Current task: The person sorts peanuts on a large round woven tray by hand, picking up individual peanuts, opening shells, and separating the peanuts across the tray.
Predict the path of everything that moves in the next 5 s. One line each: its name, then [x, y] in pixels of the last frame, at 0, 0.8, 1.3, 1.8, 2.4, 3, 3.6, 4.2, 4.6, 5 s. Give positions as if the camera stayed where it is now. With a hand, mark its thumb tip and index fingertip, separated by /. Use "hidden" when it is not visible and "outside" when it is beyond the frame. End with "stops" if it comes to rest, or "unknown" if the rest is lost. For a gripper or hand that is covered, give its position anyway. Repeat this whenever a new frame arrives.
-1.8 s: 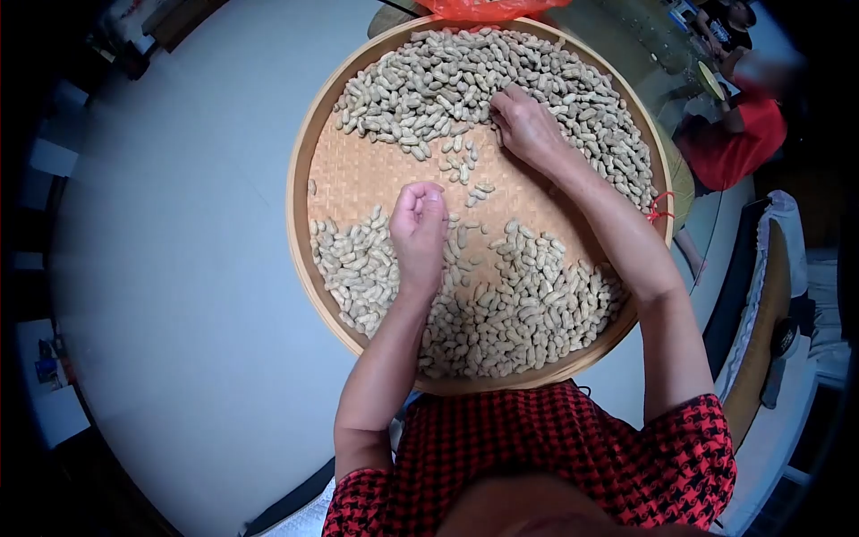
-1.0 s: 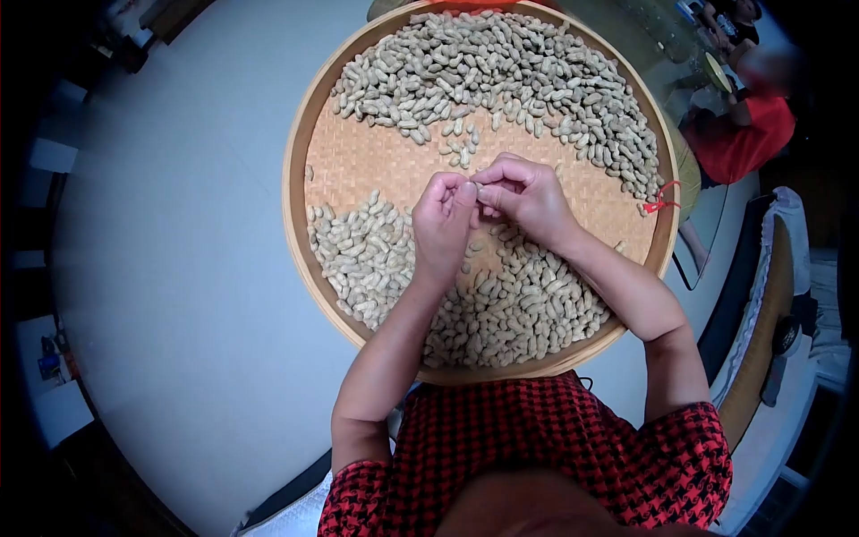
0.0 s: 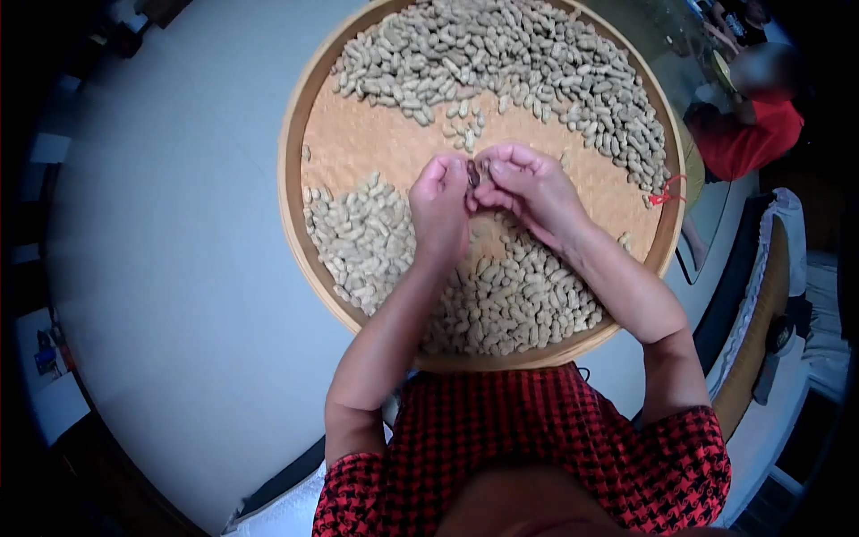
pale peanut with dark kernels: hidden hidden hidden hidden hidden hidden [482, 185] [492, 162] [445, 143] [448, 139]
left hand: [454, 158]/[467, 164] [373, 153]/[372, 144] [403, 150]/[401, 143] [461, 156]/[462, 143] [491, 208]/[489, 199] [473, 184]/[477, 165] [476, 172]/[474, 164] [502, 168]/[503, 174] [446, 142]/[448, 143] [448, 144]/[445, 137]
right hand: [492, 167]/[477, 162] [491, 86]/[485, 75] [478, 160]/[484, 155] [485, 141]/[483, 133] [489, 159]/[488, 157] [480, 106]/[472, 101] [525, 207]/[519, 203] [522, 149]/[515, 131] [493, 76]/[498, 77] outside

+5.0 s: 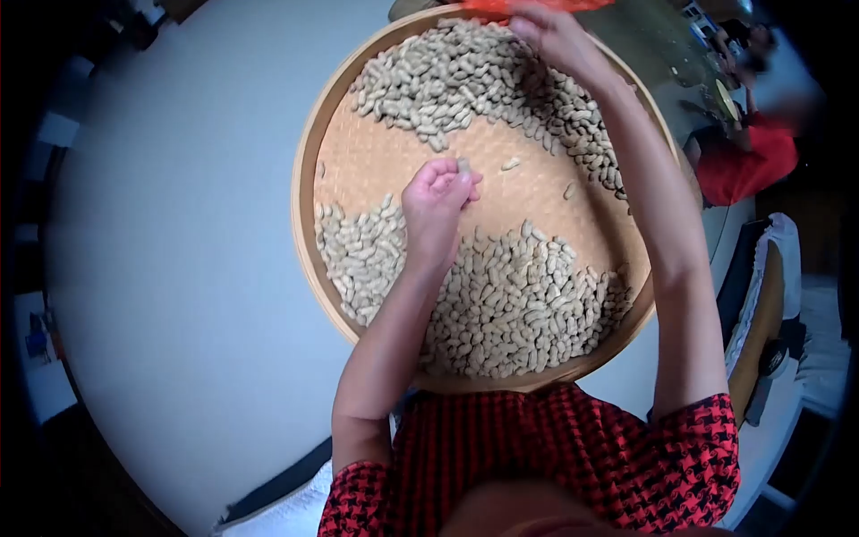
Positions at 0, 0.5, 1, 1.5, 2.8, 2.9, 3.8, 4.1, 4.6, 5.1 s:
pale peanut with dark kernels: [463, 168] [495, 177] [493, 180] [490, 180] [493, 188] [488, 183] hidden hidden hidden hidden
left hand: [464, 172]/[461, 165] [492, 183]/[488, 183] [471, 170]/[489, 192] [465, 169]/[492, 182] [480, 178]/[486, 193] [475, 175]/[480, 188] [350, 172]/[352, 165] [329, 172]/[332, 165] [391, 219]/[388, 220] [476, 230]/[470, 225]
right hand: [512, 23]/[508, 13] [500, 178]/[493, 168] [506, 184]/[497, 173] [504, 186]/[493, 168] [494, 195]/[482, 191] [498, 186]/[488, 190] [527, 202]/[515, 194] [619, 150]/[608, 147] [699, 93]/[704, 94] [564, 199]/[563, 188]

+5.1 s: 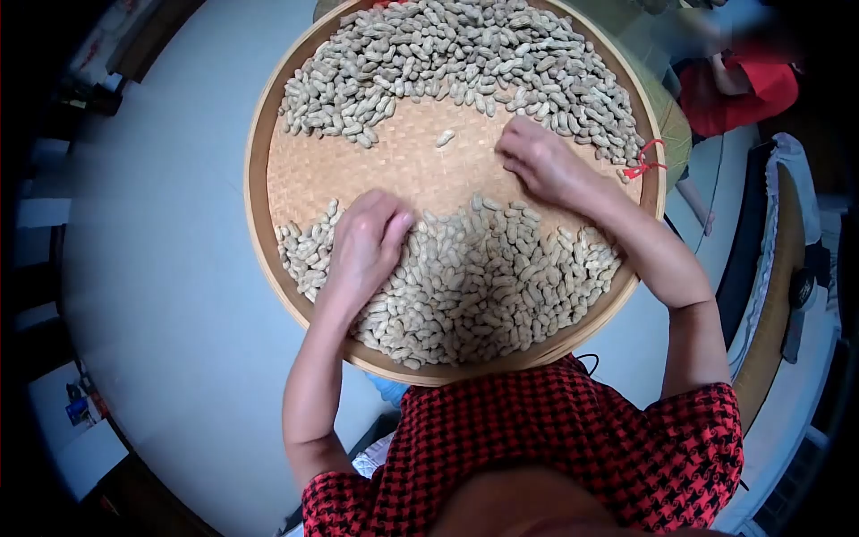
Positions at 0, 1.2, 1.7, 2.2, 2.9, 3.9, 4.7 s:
peanut in shell: hidden [464, 159] [479, 170] [472, 164] hidden hidden hidden
left hand: [406, 220]/[401, 216] [454, 168]/[464, 173] [475, 178]/[475, 185] [462, 166]/[471, 195] [399, 149]/[420, 157] [452, 165]/[451, 166] [443, 159]/[457, 176]
right hand: [509, 160]/[504, 149] [482, 147]/[467, 149] [478, 168]/[474, 171] [477, 159]/[468, 159] [503, 95]/[500, 85] [471, 161]/[462, 157] [472, 156]/[459, 151]

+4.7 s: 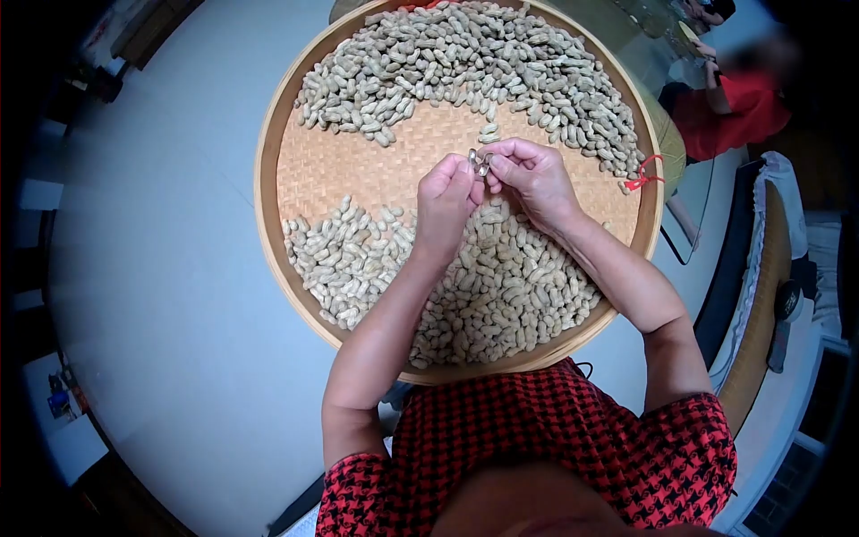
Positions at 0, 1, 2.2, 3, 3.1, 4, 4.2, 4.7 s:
left hand: [467, 160]/[479, 178] [413, 144]/[426, 144] [431, 157]/[435, 153] [410, 148]/[414, 146] [421, 152]/[426, 147] [403, 148]/[408, 145] [390, 142]/[395, 139] [390, 144]/[395, 142]
right hand: [492, 160]/[479, 154] [482, 96]/[478, 86] [478, 127]/[476, 111] [475, 119]/[470, 116] [483, 131]/[481, 135] outside [444, 92]/[441, 84] [463, 145]/[454, 140]

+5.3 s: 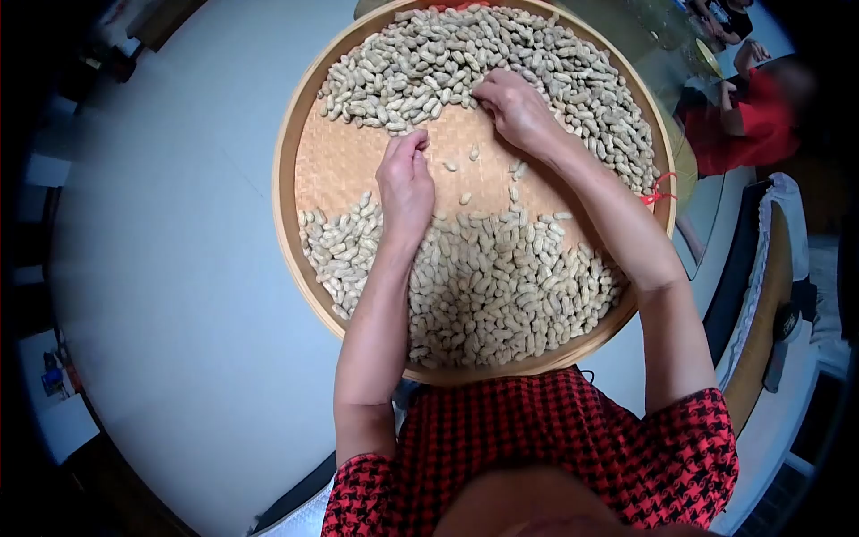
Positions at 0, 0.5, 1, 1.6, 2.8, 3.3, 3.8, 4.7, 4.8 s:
peanut in shell: hidden hidden hidden hidden hidden [459, 152] [487, 159] stops
left hand: [417, 148]/[423, 133] [382, 150]/[389, 137] [416, 153]/[413, 141] [447, 156]/[448, 147] [402, 175]/[401, 172] [374, 152]/[376, 141] [432, 170]/[429, 168] [477, 163]/[477, 165] [483, 168]/[479, 171]
right hand: [493, 97]/[482, 92] [515, 173]/[509, 165] [497, 133]/[494, 123] [478, 221]/[472, 215] [475, 176]/[478, 165] [459, 157]/[466, 157] [488, 158]/[481, 168] [489, 160]/[478, 152] [490, 160]/[481, 155]

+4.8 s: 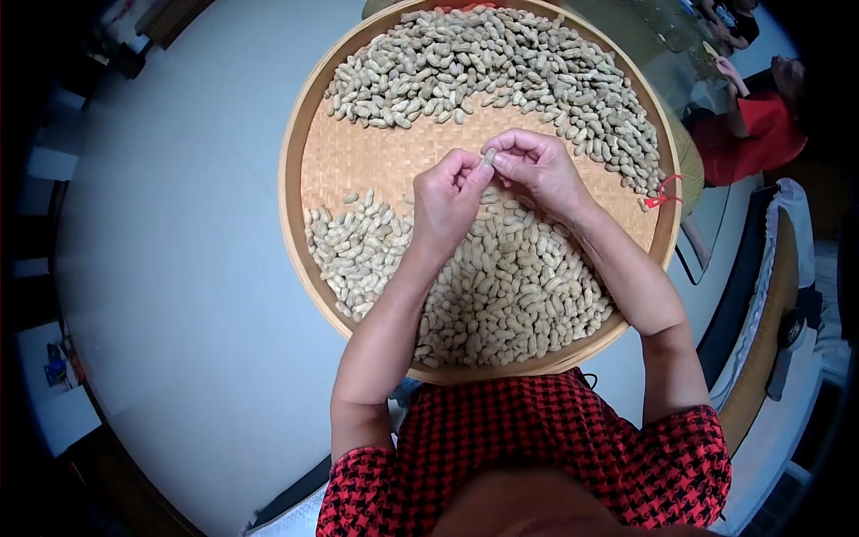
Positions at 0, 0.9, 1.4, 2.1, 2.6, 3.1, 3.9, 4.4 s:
left hand: [487, 168]/[483, 171] [467, 153]/[473, 171] [490, 168]/[484, 182] [496, 247]/[499, 241] [530, 269]/[531, 263] [322, 263]/[292, 247] [310, 251]/[307, 239] [312, 251]/[308, 242]
right hand: [494, 160]/[485, 155] [488, 154]/[476, 146] [500, 170]/[487, 173] outside [678, 147]/[670, 141] [679, 198]/[689, 174] [686, 194]/[686, 196] [659, 187]/[659, 173]

